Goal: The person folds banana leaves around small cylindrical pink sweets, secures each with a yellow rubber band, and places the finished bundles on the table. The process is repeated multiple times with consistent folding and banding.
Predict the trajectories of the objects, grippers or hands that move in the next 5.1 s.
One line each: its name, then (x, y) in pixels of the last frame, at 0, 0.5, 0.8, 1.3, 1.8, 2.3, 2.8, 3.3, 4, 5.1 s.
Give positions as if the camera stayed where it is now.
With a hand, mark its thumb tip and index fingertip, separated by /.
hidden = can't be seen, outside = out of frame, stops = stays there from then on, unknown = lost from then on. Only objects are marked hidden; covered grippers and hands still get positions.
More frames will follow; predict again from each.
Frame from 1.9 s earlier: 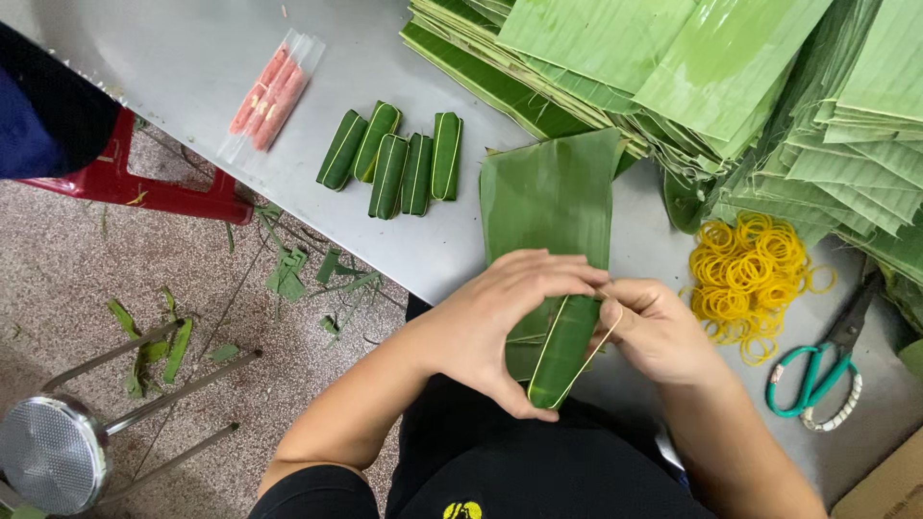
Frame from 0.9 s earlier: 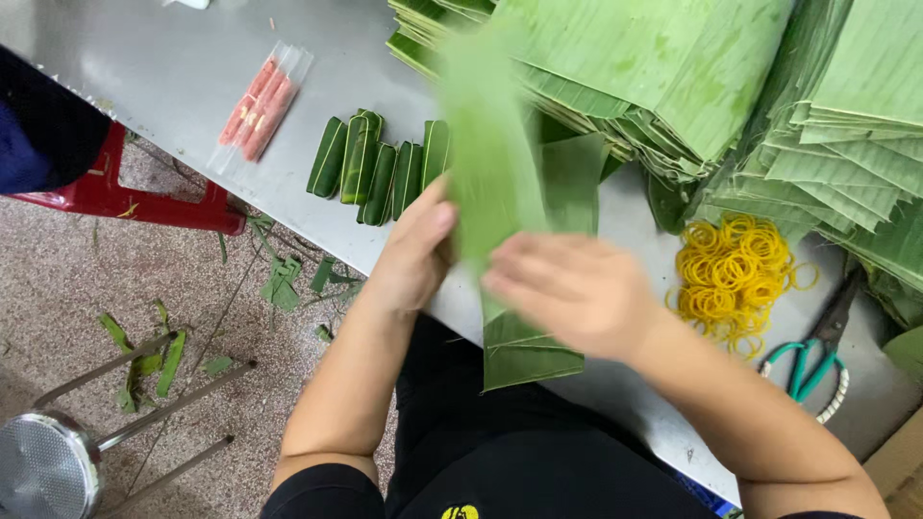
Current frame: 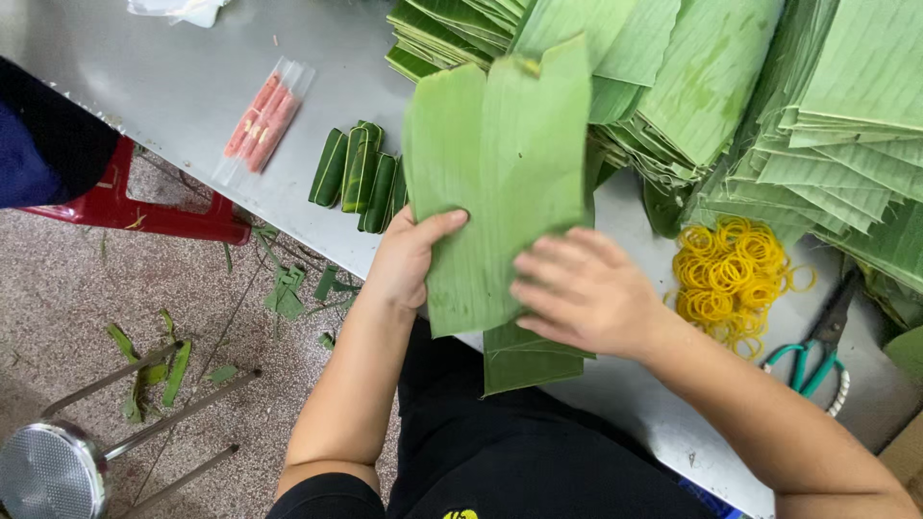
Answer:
light green banana leaf piece: (447, 195) (510, 229) (444, 203) (521, 210) (540, 252) (551, 309) (504, 223) (531, 317) (529, 296) (535, 235)
yellow-edged banana leaf piece: (534, 180) (616, 211) (735, 364) (460, 196) (491, 195) (622, 243) (525, 215) (526, 376) hidden (514, 208)
pink sweet in clear wrap: (273, 130) (273, 130) (273, 130) (273, 130) (273, 130) (273, 130) (273, 130) (273, 130) (273, 130) (490, 246)
left hand: (460, 212)/(470, 195) (508, 252)/(513, 253) (438, 210)/(482, 204) (499, 256)/(522, 247) (506, 255)/(543, 261) (549, 303)/(568, 288) (517, 281)/(536, 265) (480, 249)/(544, 254) (520, 307)/(517, 284) (477, 245)/(482, 222)
right hand: (526, 315)/(517, 285) (566, 320)/(548, 314) (603, 382)/(580, 361) (544, 285)/(553, 286) (553, 303)/(551, 273) (578, 271)/(576, 224) (524, 296)/(523, 256) (535, 388)/(505, 344) (539, 300)/(524, 274) (568, 257)/(526, 246)

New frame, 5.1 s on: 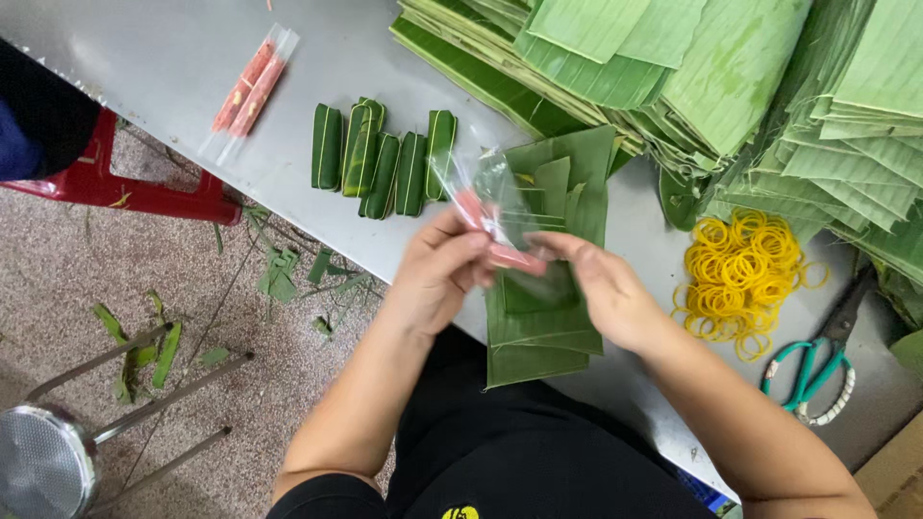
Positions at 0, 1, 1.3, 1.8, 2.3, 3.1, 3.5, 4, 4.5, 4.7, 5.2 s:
light green banana leaf piece: (545, 216) (545, 216) (545, 216) (550, 238) (547, 232) (557, 250) (560, 242) (556, 238) hidden hidden hidden
yellow-edged banana leaf piece: (526, 199) (526, 199) (526, 199) (525, 198) (519, 204) (526, 237) hidden hidden hidden hidden hidden
pink sweet in clear wrap: (498, 238) (546, 270) (543, 275) (551, 271) hidden hidden hidden hidden hidden hidden hidden
banana leaf wrapper: (545, 310) (545, 310) (545, 310) (545, 310) (545, 310) (564, 214) (560, 271) (558, 274) (553, 254) (550, 245) (551, 285)
left hand: (483, 235)/(489, 211) (491, 268)/(493, 270) (508, 282)/(492, 286) (534, 298)/(540, 271) (533, 275)/(526, 255) (539, 322)/(541, 302) (537, 251)/(537, 228) (537, 255)/(534, 236) (529, 234)/(531, 203) (526, 226)/(527, 167) (545, 307)/(552, 256)
right hand: (577, 250)/(533, 237) (589, 282)/(582, 294) (574, 282)/(598, 291) (560, 303)/(554, 276) (554, 277)/(556, 251) (555, 320)/(554, 276) (556, 296)/(550, 259) (554, 262)/(553, 234) (557, 237)/(556, 210) (552, 227)/(555, 182) (571, 282)/(558, 213)

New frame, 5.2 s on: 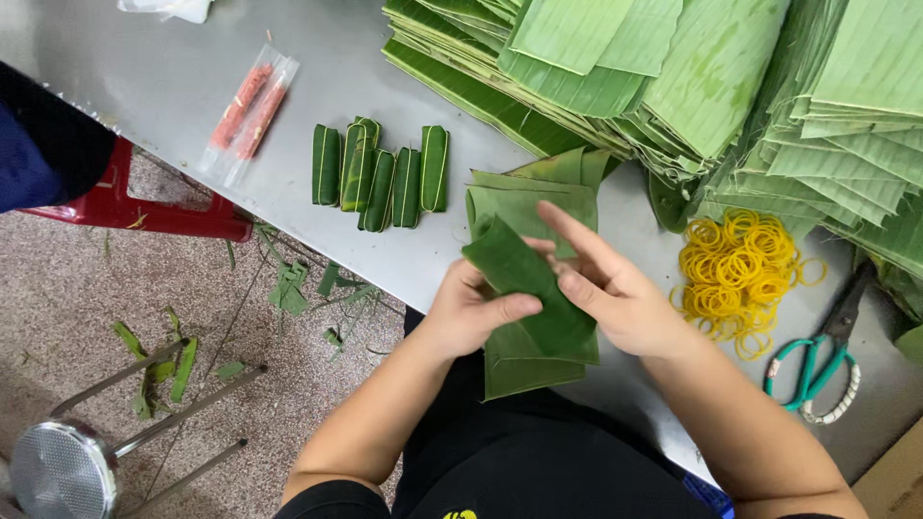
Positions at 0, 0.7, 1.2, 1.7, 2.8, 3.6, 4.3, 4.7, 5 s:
banana leaf wrapper: (531, 285) (548, 310) (540, 313) (556, 348) (587, 321) (581, 341) (568, 334) (545, 293) (483, 251)
yellow rubber band: hidden hidden hidden hidden hidden (732, 237) (581, 291) (538, 289) (531, 313)
left hand: (536, 308)/(543, 259) (529, 368)/(537, 244) (535, 376)/(526, 246) (540, 365)/(556, 281) (561, 361)/(579, 282) (575, 400)/(573, 283) (549, 371)/(552, 286) (532, 351)/(543, 250) (483, 289)/(501, 216)
right hand: (561, 283)/(547, 216) (548, 360)/(543, 272) (554, 371)/(541, 282) (543, 359)/(532, 332) (594, 293)/(580, 286) (737, 240)/(743, 237) (625, 311)/(607, 321) (559, 365)/(562, 356) (587, 427)/(573, 400)

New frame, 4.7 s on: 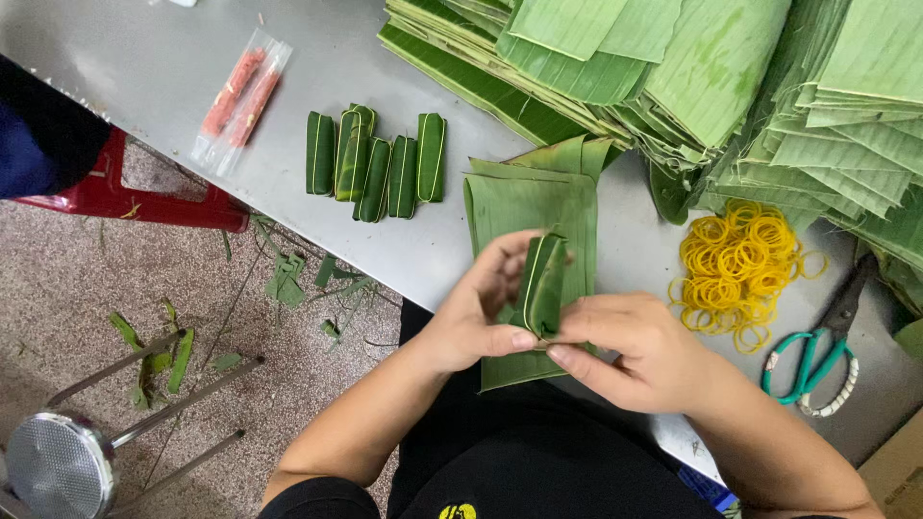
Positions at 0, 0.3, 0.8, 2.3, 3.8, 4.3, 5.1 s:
banana leaf wrapper: (541, 285) (477, 242) (527, 293) (379, 175) stops
yellow rubber band: (535, 281) (528, 305) (568, 317) hidden hidden hidden hidden
pale banana leaf piece: (565, 24) (565, 24) (565, 24) (419, 190) (503, 208) (539, 388) (522, 278)
green banana leaf piece: (642, 29) (642, 29) (642, 29) (477, 180) (567, 260) (520, 315) (516, 271)
left hand: (528, 344)/(541, 242) (478, 281)/(499, 207) (552, 357)/(500, 238) (424, 181)/(442, 158) (554, 325)/(566, 297) (472, 255)/(532, 271) (485, 282)/(481, 250)
right hand: (556, 359)/(559, 350) (584, 421)/(570, 394) (561, 336)/(529, 290) (476, 311)/(465, 247) (563, 274)/(568, 232) (538, 371)/(502, 348) (560, 295)/(541, 268)

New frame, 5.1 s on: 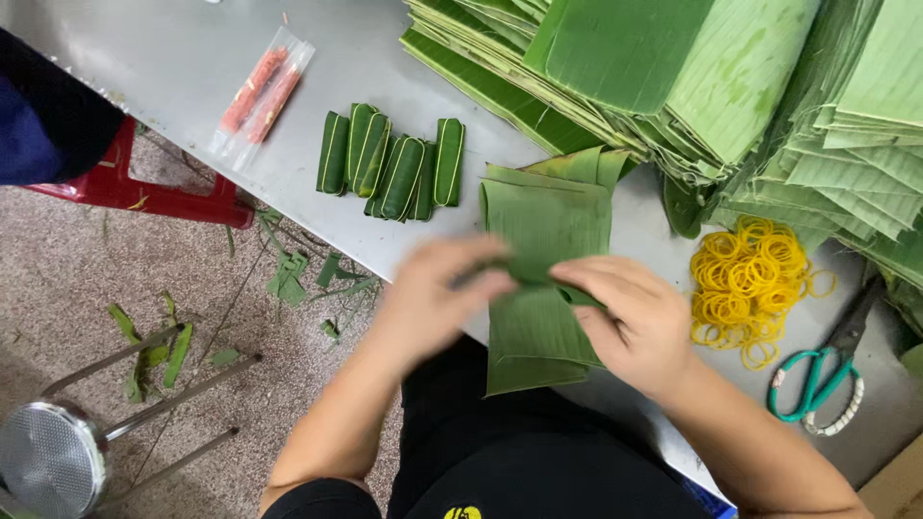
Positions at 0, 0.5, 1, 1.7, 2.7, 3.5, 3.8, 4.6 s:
pale banana leaf piece: (541, 281) (554, 232) (549, 229) (543, 219) (543, 219) (545, 228) (541, 232) (536, 260)
green banana leaf piece: (537, 274) (539, 275) (538, 279) (557, 261) (557, 261) (552, 269) (553, 270) (545, 284)
pink sweet in clear wrap: (252, 89) (268, 63) (367, 173) (538, 269) (546, 294) hidden hidden hidden
banana leaf wrapper: (548, 231) (548, 231) (548, 231) (548, 231) (548, 231) (548, 231) (548, 231) (576, 224)
left hand: (502, 284)/(499, 252) (264, 81)/(248, 76) (351, 160)/(372, 144) (510, 267)/(519, 245) (497, 294)/(492, 296) (539, 296)/(536, 268) (533, 307)/(535, 282) (533, 358)/(539, 344)
right hand: (576, 300)/(560, 272) (545, 322)/(519, 297) (528, 336)/(522, 292) (568, 291)/(547, 281) (579, 304)/(584, 314) (569, 307)/(559, 282) (558, 307)/(556, 275) (568, 319)/(550, 294)

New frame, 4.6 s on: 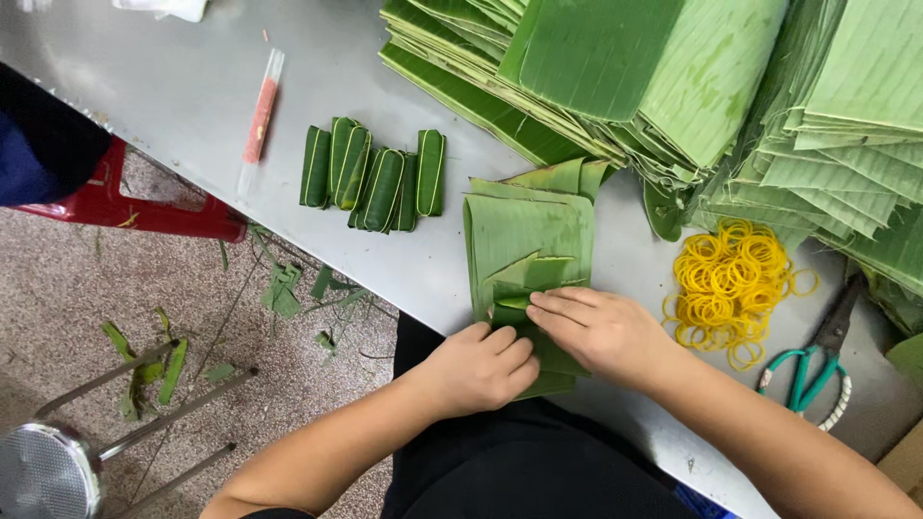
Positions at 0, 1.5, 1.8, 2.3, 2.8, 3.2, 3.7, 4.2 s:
pale banana leaf piece: (519, 277) (538, 281) hidden hidden hidden hidden hidden hidden
banana leaf wrapper: (528, 259) (540, 303) (539, 290) (534, 281) (523, 308) (510, 315) (542, 344) (526, 357)
left hand: (520, 375)/(526, 361) (534, 304)/(529, 285) (530, 291)/(526, 270) (520, 263)/(522, 211) (533, 314)/(530, 263) (532, 325)/(524, 298) (521, 401)/(527, 277) (527, 364)/(538, 289)
right hand: (554, 334)/(534, 310) (548, 309)/(545, 279) (549, 302)/(542, 265) (549, 265)/(542, 227) (567, 297)/(558, 242) (547, 352)/(544, 299) (547, 389)/(540, 320) (523, 382)/(515, 320)

